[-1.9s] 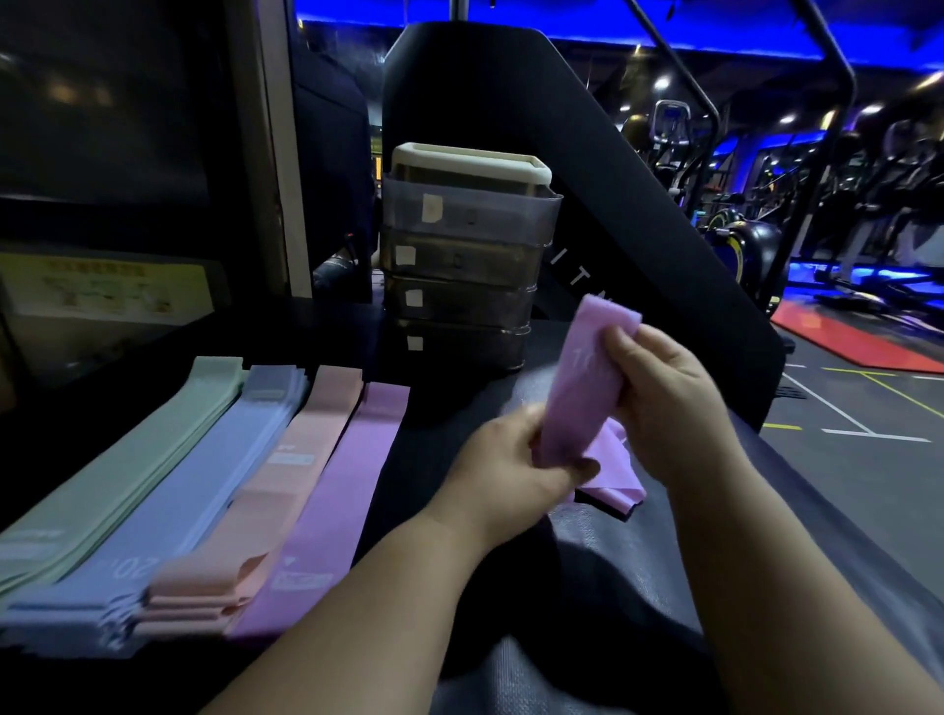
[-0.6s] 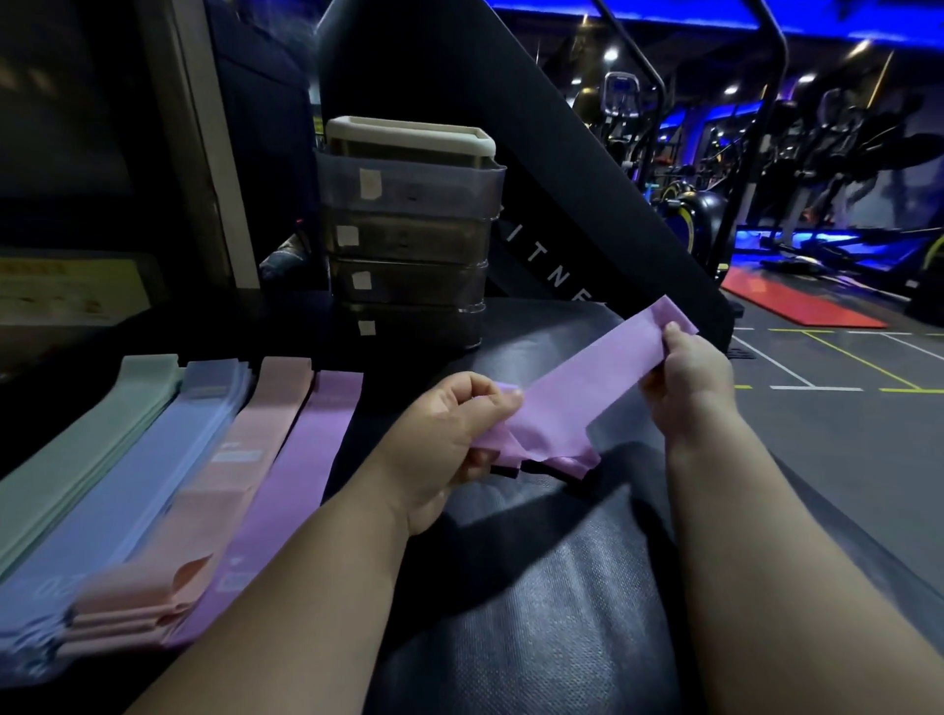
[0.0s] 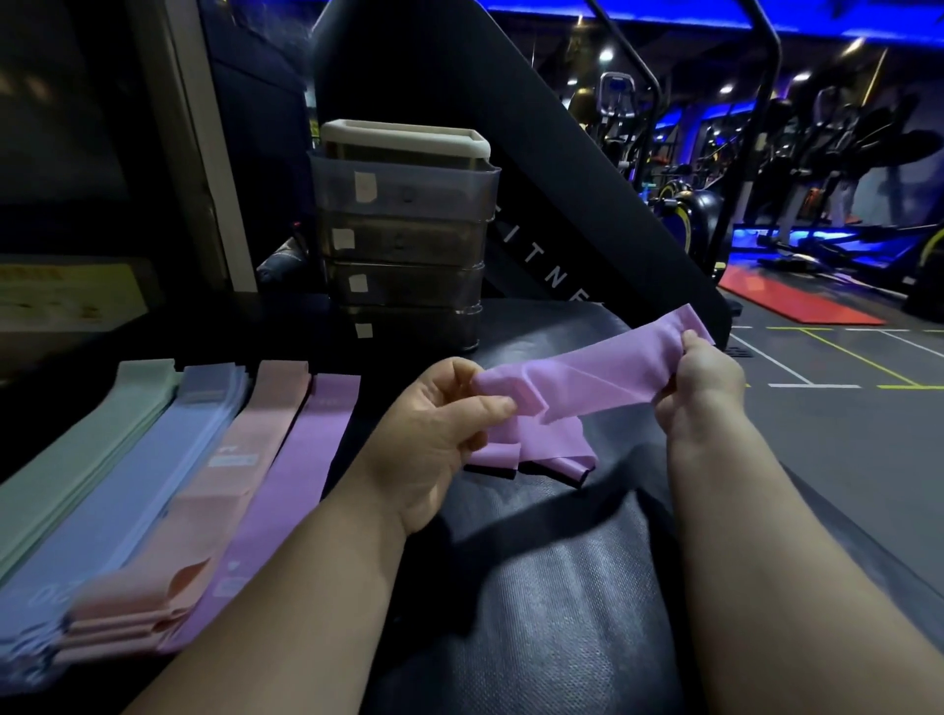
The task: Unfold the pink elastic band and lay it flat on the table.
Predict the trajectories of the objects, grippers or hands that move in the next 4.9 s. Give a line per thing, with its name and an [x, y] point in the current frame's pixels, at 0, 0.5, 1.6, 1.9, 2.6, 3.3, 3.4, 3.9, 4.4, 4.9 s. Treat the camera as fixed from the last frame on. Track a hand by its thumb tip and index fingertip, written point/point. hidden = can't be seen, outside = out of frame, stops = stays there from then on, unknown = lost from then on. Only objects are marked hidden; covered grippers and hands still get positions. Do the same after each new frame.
pink elastic band: [593, 374] [571, 382] [562, 374] [582, 389] [582, 404] [583, 431] [565, 440] [385, 446] [269, 459] [267, 493]
left hand: [524, 415]/[491, 391] [474, 394]/[448, 414] [423, 398]/[454, 368] [484, 425]/[487, 429] [471, 424]/[462, 406] [490, 474]/[476, 480] [465, 480]/[453, 490] [262, 521]/[238, 517] [179, 543]/[145, 549] [194, 556]/[171, 559]
right hand: [683, 329]/[680, 334] [670, 329]/[666, 334] [685, 337]/[677, 340] [689, 343]/[686, 340] [680, 347]/[684, 339] [675, 365]/[674, 366] [664, 368]/[671, 367] [517, 351]/[497, 345] [349, 344]/[359, 344] [354, 378]/[354, 374]

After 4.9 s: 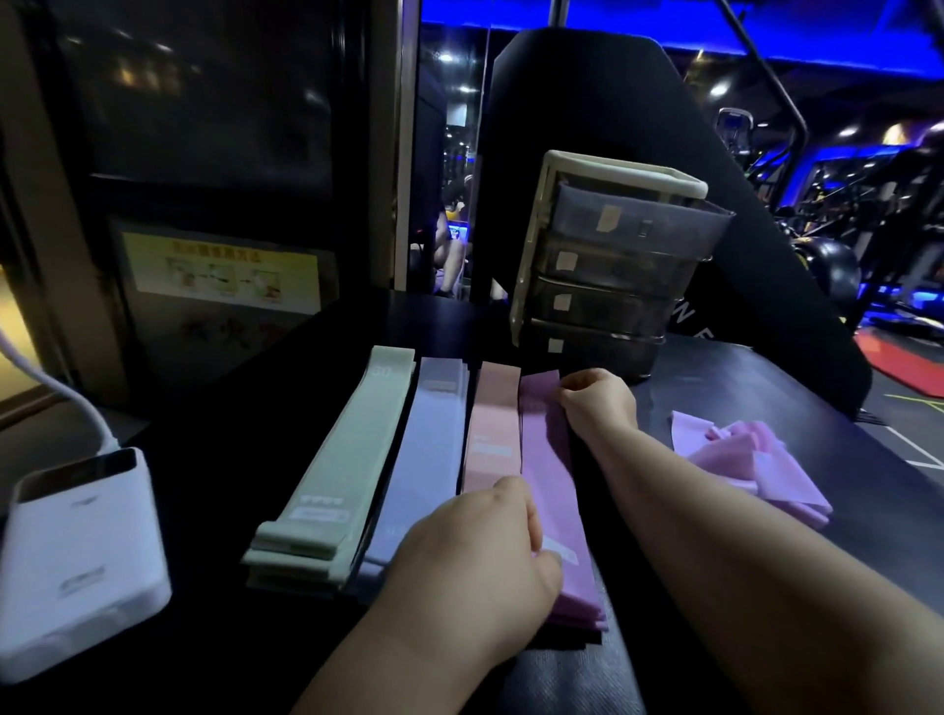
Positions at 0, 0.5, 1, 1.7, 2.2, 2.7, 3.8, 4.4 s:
pink elastic band: [723, 454] [723, 454] [723, 454] [723, 454] [723, 454] [740, 464] [725, 428] [777, 464]
left hand: [555, 533]/[532, 532] [577, 544]/[530, 530] [604, 579]/[568, 552] [589, 518]/[540, 523] [710, 500]/[676, 487] [742, 480]/[708, 437] [714, 387]/[722, 392] [777, 411]/[798, 411]
right hand: [561, 391]/[560, 387] [553, 394]/[555, 391] [558, 393]/[560, 390] [554, 389]/[563, 392] [699, 412]/[707, 404] [764, 480]/[770, 451] [802, 434]/[812, 422] [797, 412]/[760, 419]

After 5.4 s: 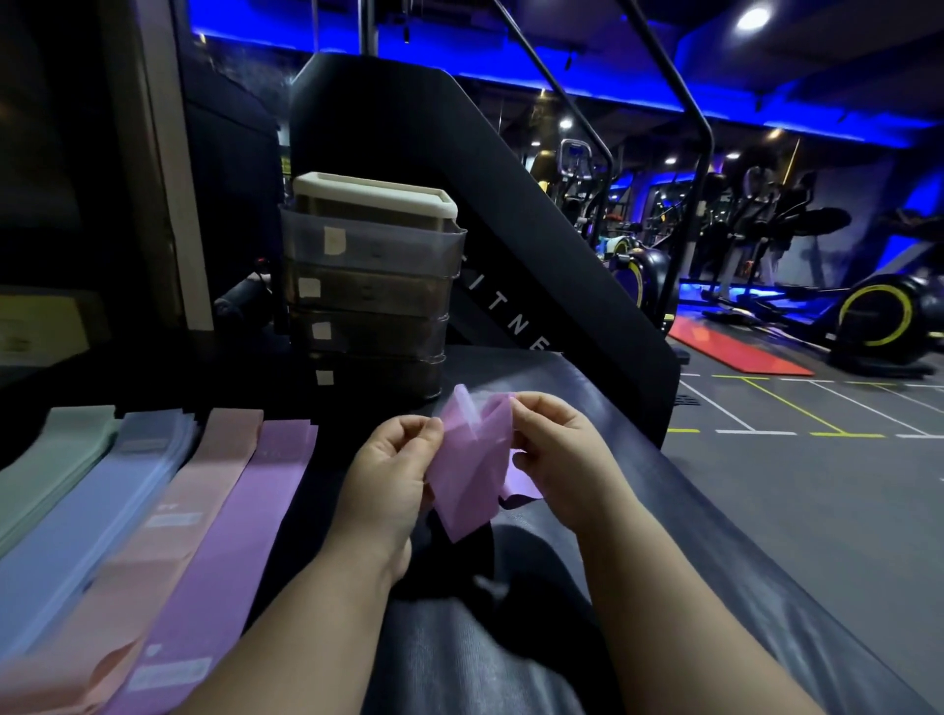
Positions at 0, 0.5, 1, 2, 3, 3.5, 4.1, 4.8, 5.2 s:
pink elastic band: [470, 461] [476, 466] [465, 467] [476, 492] [495, 438] [499, 430] [405, 530] [252, 496] [207, 528]
left hand: [437, 418]/[448, 426] [431, 418]/[447, 429] [426, 427]/[411, 430] [424, 436]/[402, 419] [381, 432]/[391, 421] [385, 397]/[365, 386] [262, 567]/[250, 552] [112, 582]/[86, 567] [130, 614]/[114, 610]
right hand: [498, 406]/[489, 408] [520, 426]/[503, 418] [549, 413]/[529, 376] [519, 423]/[517, 418] [611, 409]/[600, 402] [624, 418]/[619, 405] [544, 426]/[554, 414] [385, 393]/[371, 367] [312, 415]/[289, 398]

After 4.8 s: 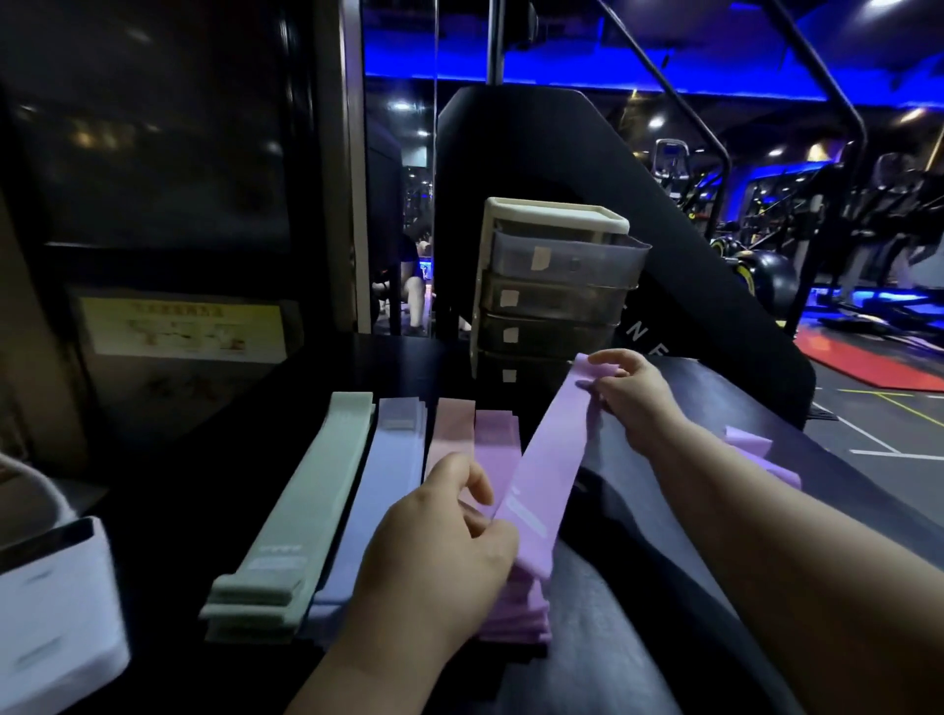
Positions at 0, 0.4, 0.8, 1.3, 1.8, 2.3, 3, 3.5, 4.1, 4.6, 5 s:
pink elastic band: [553, 463] [513, 486] [494, 498] [496, 503] [500, 498] [522, 505] stops
pink elastic band: [758, 456] [758, 456] [758, 456] [758, 456] [758, 456] [758, 456] [716, 459] [726, 468] [713, 454] [705, 486] [701, 489]
left hand: [497, 513]/[487, 499] [509, 537]/[496, 533] [504, 551]/[491, 540] [504, 560]/[496, 545] [496, 552]/[494, 531] [543, 517]/[526, 509] [698, 485]/[687, 475] [715, 475]/[683, 434] [681, 414]/[677, 415] [675, 401]/[688, 425] [664, 407]/[677, 424]
right hand: [593, 390]/[583, 367] [526, 407]/[509, 392] [509, 425]/[486, 410] [505, 424]/[492, 417] [507, 425]/[497, 413] [580, 434]/[579, 416] [710, 478]/[721, 448] [694, 445]/[696, 435] [749, 463]/[688, 429] [732, 436]/[736, 425] [714, 458]/[714, 427]

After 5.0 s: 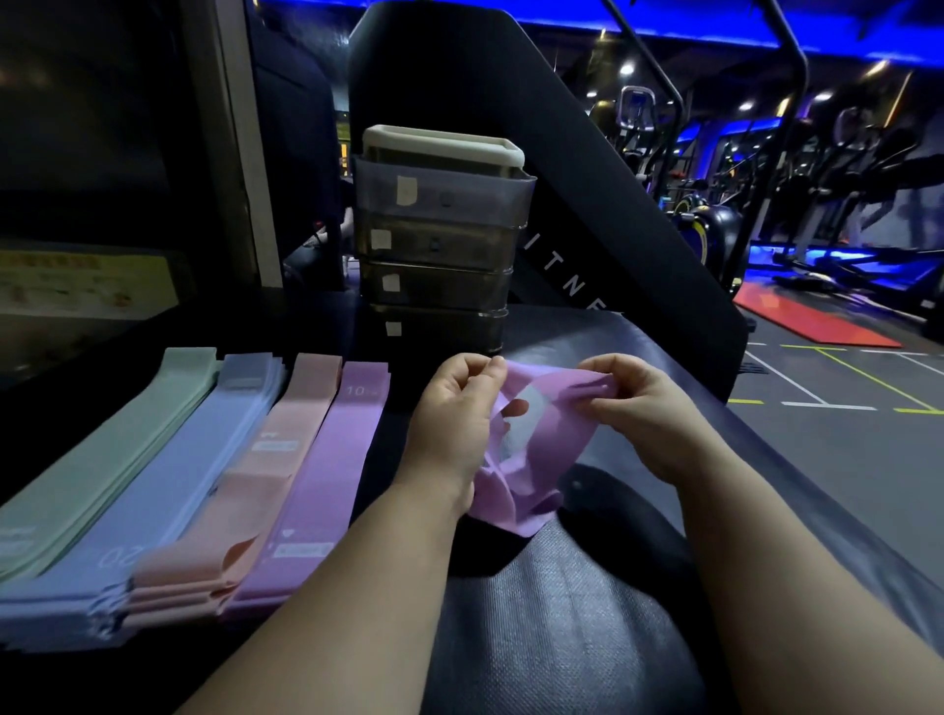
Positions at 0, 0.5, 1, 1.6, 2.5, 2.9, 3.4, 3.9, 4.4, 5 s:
pink elastic band: [537, 445] [540, 448] [542, 460] [536, 475] [558, 452] [580, 427] [592, 406] [606, 407] [610, 431] [608, 429]
left hand: [504, 355]/[511, 374] [501, 390]/[495, 369] [483, 370]/[471, 351] [467, 428]/[507, 427] [527, 453]/[508, 438] [503, 448]/[503, 449] [497, 384]/[504, 390] [491, 419]/[493, 364] [497, 421]/[495, 401] [495, 395]/[496, 412]
right hand: [576, 411]/[572, 378] [585, 386]/[578, 374] [593, 392]/[587, 372] [566, 455]/[596, 437] [578, 410]/[588, 407] [639, 359]/[646, 366] [694, 354]/[693, 344] [720, 364]/[720, 351] [717, 362]/[717, 347] [705, 364]/[708, 351]

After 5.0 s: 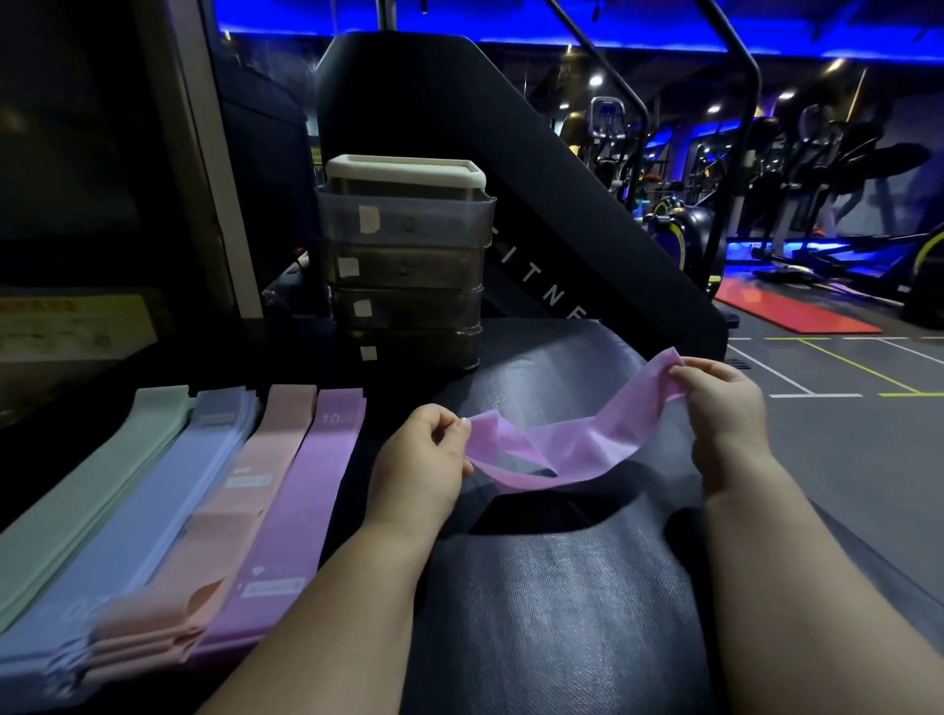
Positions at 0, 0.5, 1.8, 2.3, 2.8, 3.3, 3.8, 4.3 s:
pink elastic band: [575, 441] [569, 403] [587, 431] [590, 432] [580, 480] [567, 464] [475, 449] [333, 455]
left hand: [463, 415]/[465, 431] [442, 406]/[456, 406] [486, 474]/[473, 431] [467, 474]/[468, 462] [475, 525]/[473, 512] [453, 504]/[464, 518] [357, 528]/[335, 526] [221, 561]/[186, 551]
right hand: [669, 369]/[671, 356] [678, 373]/[673, 366] [696, 369]/[706, 361] [700, 382]/[711, 379] [682, 410]/[695, 396] [659, 414]/[654, 400] [559, 364]/[557, 355] [409, 336]/[404, 329]

